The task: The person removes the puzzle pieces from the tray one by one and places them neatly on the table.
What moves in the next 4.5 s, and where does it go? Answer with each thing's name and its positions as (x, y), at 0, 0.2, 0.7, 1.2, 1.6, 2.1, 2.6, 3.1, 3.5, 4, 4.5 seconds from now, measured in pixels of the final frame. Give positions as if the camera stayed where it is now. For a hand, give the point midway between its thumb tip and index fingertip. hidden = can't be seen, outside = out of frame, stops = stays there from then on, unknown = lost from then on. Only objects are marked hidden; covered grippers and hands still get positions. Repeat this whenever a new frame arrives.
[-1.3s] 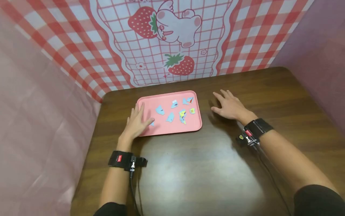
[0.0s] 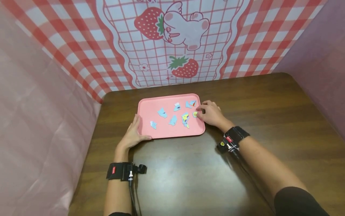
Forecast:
small yellow puzzle piece: (195, 114) (195, 113) (195, 114) (195, 113) (195, 111) (200, 106) (203, 102) (207, 101) stops
right hand: (199, 112) (199, 113) (198, 113) (199, 112) (199, 109) (203, 104) (206, 100) (211, 99) stops

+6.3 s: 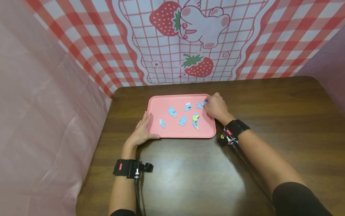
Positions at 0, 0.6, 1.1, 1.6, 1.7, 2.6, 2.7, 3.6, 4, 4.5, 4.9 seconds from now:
blue puzzle piece with red stripe: (205, 103) (205, 103) (208, 101) (216, 97) (218, 96) (232, 99) (231, 99) stops
right hand: (208, 103) (207, 103) (211, 98) (221, 94) (222, 94) (236, 96) (235, 97) (236, 99) (236, 99) (232, 97) (211, 99)

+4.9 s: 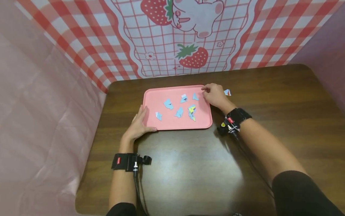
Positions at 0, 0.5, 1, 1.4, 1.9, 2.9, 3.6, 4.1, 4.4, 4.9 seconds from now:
small triangular blue puzzle piece: (195, 97) (194, 95) (194, 95) (194, 94) (194, 94) (199, 94) (218, 91) (230, 92) (235, 92) (238, 94)
right hand: (206, 91) (196, 96) (195, 94) (195, 95) (194, 94) (201, 90) (221, 88) (232, 88) (237, 88) (240, 90)

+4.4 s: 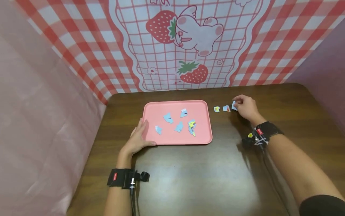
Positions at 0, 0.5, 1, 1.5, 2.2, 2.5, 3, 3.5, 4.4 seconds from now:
small triangular blue puzzle piece: (234, 106) (238, 108) (238, 109) (238, 110) (241, 109) stops
right hand: (236, 103) (239, 105) (239, 106) (240, 105) (239, 105) (233, 105) (204, 112) (183, 127) (181, 126)

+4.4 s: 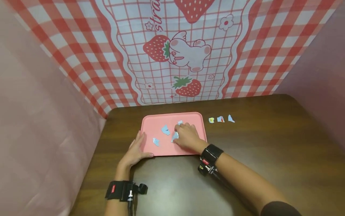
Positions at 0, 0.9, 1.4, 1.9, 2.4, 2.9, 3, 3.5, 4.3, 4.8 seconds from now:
plain light blue puzzle piece: (175, 137) (179, 128) (189, 120) (202, 116) (218, 116) (238, 114) (240, 113) stops
right hand: (177, 135) (180, 126) (191, 116) (205, 114) (220, 114) (241, 111) (244, 111) (244, 109) (232, 108) (197, 123)

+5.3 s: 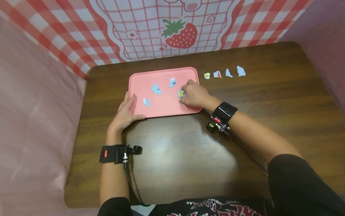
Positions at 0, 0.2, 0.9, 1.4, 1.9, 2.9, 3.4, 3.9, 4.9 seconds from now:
large blue and yellow puzzle piece: (181, 95) (181, 95) (181, 95) (185, 90) (195, 86) (209, 90) stops
right hand: (184, 96) (184, 95) (184, 92) (189, 85) (200, 81) (213, 85) (212, 86) (208, 83) (178, 81)

